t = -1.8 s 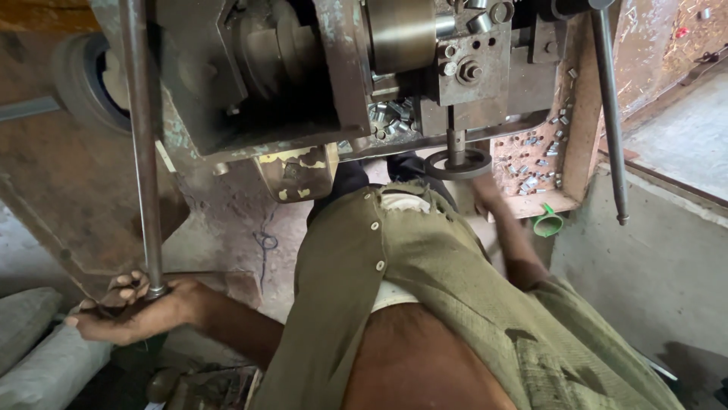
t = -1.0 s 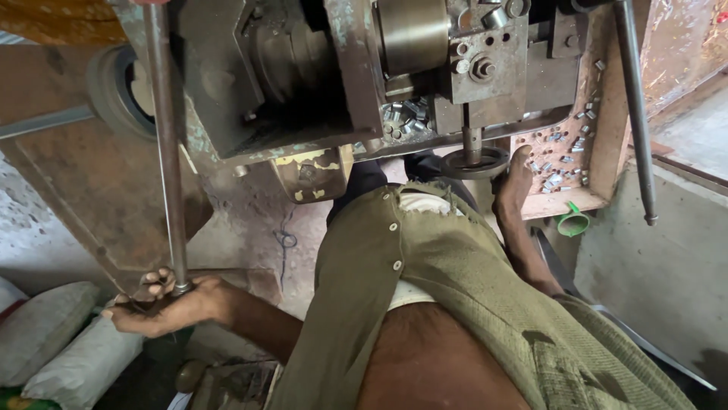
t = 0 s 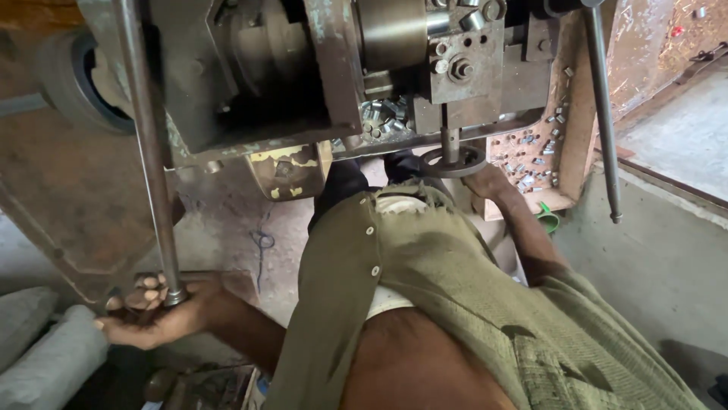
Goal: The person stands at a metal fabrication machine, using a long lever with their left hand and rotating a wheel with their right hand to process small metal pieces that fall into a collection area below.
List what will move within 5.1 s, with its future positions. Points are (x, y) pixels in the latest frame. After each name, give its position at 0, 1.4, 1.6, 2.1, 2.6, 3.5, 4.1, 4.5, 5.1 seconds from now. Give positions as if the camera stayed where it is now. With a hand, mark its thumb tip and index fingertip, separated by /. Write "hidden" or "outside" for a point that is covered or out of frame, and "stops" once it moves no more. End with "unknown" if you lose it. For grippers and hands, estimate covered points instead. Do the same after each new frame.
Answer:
long steel lever with red hub: (149, 148) (129, 146) (130, 146) (130, 151) (128, 148) (129, 146) (136, 145) (134, 150) (151, 154)
left hand: (155, 281)/(103, 325) (61, 332)/(86, 304) (60, 330)/(86, 305) (62, 334)/(80, 303) (69, 330)/(80, 300) (56, 329)/(84, 304) (74, 330)/(77, 298) (103, 324)/(65, 325) (141, 297)/(99, 328)
right hand: (457, 171)/(444, 162) (503, 149)/(472, 175) (492, 157)/(463, 164) (464, 186)/(456, 188) (441, 173)/(439, 174) (501, 151)/(466, 167) (455, 167)/(443, 183) (467, 178)/(456, 181) (431, 177)/(423, 168)

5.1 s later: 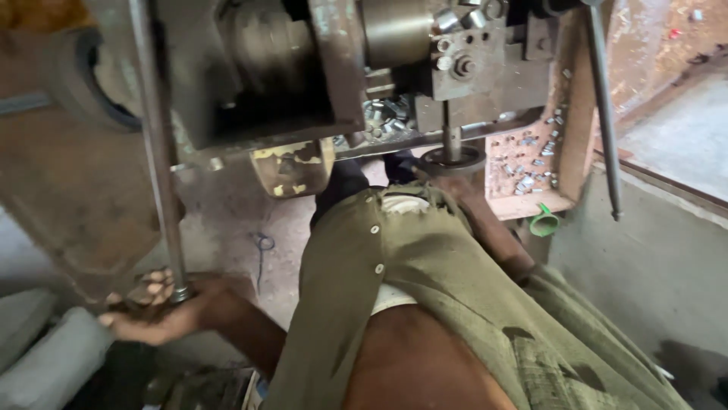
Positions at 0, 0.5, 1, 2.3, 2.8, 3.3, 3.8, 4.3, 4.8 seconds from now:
long steel lever with red hub: (158, 146) (148, 153) (162, 146) (151, 142) (152, 142) (157, 141) (136, 137) stops
left hand: (147, 290)/(106, 321) (152, 287)/(107, 326) (134, 314)/(105, 309) (129, 319)/(114, 294) (128, 310)/(116, 293) (153, 279)/(113, 311) (70, 330)/(102, 303) (69, 327)/(99, 301) (73, 327)/(95, 297)
right hand: (433, 175)/(425, 165) (452, 170)/(452, 160) (446, 167)/(446, 160) (431, 172)/(417, 163) (431, 167)/(419, 163) (429, 167)/(423, 161) (468, 181)/(459, 187) (478, 177)/(471, 178) (484, 160)/(460, 166)

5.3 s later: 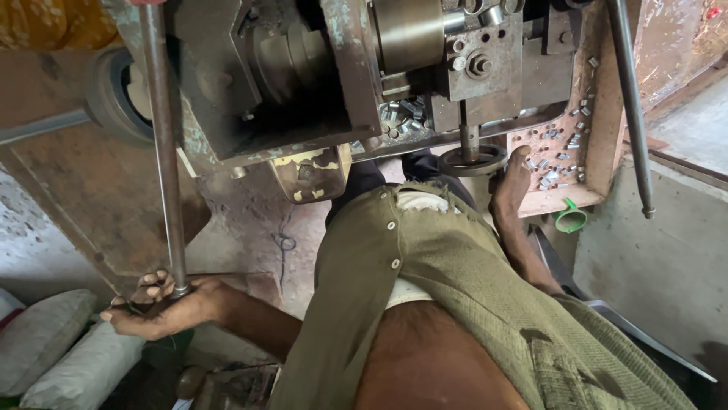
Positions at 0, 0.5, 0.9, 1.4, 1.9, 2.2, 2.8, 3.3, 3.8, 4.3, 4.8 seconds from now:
long steel lever with red hub: (166, 147) (165, 148) (163, 146) (195, 149) (182, 148) (175, 148) (191, 161) (184, 154) (158, 138) (150, 137) (151, 139)
left hand: (109, 321)/(121, 294) (107, 318)/(126, 295) (107, 320)/(123, 291) (207, 279)/(166, 314) (165, 303)/(139, 314) (126, 314)/(130, 299) (163, 309)/(160, 284) (142, 306)/(159, 287) (97, 313)/(129, 288) (100, 319)/(109, 289) (94, 310)/(118, 289)
right hand: (529, 151)/(502, 182) (503, 160)/(481, 170) (480, 172)/(476, 171) (488, 170)/(490, 158) (451, 169)/(443, 161) (456, 168)/(445, 163) (457, 164)/(449, 159) (456, 167)/(446, 159) (466, 181)/(457, 184) (474, 165)/(458, 173) (521, 144)/(494, 175)

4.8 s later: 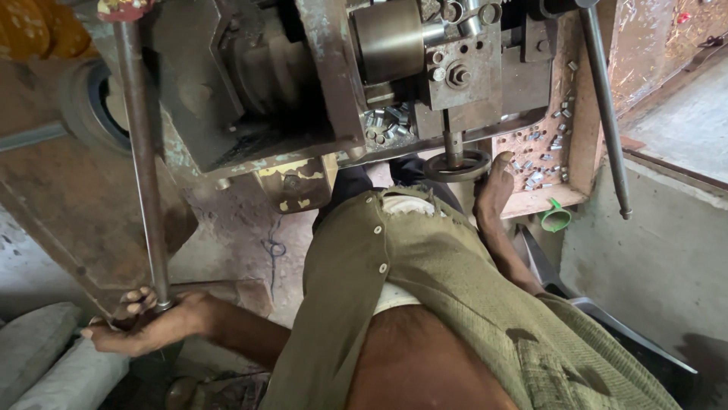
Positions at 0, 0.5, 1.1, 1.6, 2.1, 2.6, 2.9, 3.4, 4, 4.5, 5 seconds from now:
left hand: (88, 335)/(112, 313) (91, 336)/(114, 311) (92, 336)/(115, 315) (158, 293)/(98, 333) (78, 337)/(111, 317) (81, 337)/(109, 312) (85, 338)/(109, 313) (118, 331)/(91, 334) (83, 341)/(105, 310) (82, 336)/(107, 314) (87, 339)/(111, 314)
right hand: (510, 156)/(484, 185) (507, 149)/(484, 178) (463, 189)/(459, 189) (432, 176)/(432, 165) (432, 191)/(435, 178) (507, 153)/(478, 174) (496, 155)/(478, 183) (476, 183)/(470, 188) (435, 185)/(428, 168) (462, 172)/(446, 178) (505, 152)/(484, 183)

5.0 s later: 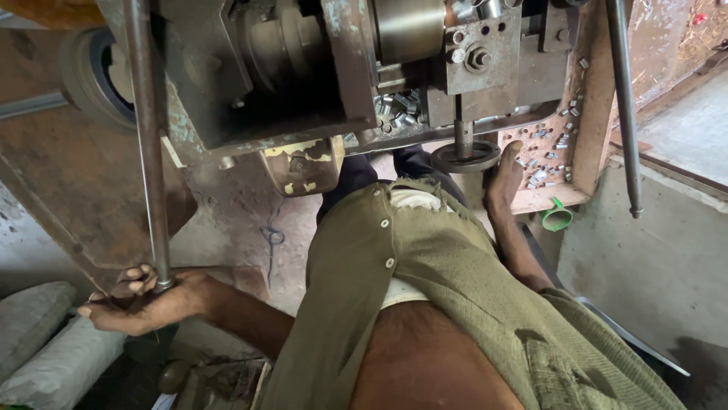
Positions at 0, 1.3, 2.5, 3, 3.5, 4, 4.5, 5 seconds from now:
right hand: (520, 144)/(495, 175) (448, 182)/(448, 166) (509, 149)/(482, 158) (481, 178)/(475, 184) (441, 173)/(444, 170) (451, 171)/(448, 173) (521, 144)/(487, 166) (442, 172)/(438, 171)

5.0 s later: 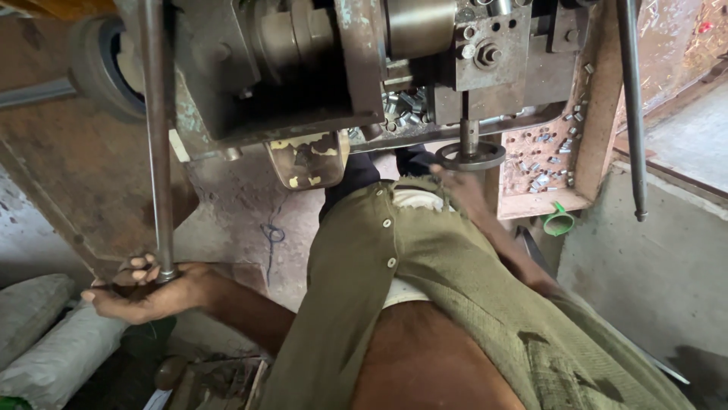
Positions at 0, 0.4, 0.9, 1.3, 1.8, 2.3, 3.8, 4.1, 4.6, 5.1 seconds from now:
left hand: (92, 302)/(104, 274) (110, 303)/(75, 304) (110, 313)/(98, 279) (112, 308)/(86, 303) (86, 306)/(107, 281) (90, 303)/(108, 278) (92, 312)/(96, 282) (85, 308)/(106, 279) (87, 306)/(103, 276) (114, 307)/(96, 289)
right hand: (444, 172)/(440, 172) (454, 181)/(448, 182) (446, 183)/(446, 167) (443, 173)/(444, 167) (526, 147)/(494, 176) (477, 164)/(463, 167) (504, 157)/(473, 166) (526, 144)/(491, 168) (460, 167)/(456, 181) (454, 180)/(447, 181)

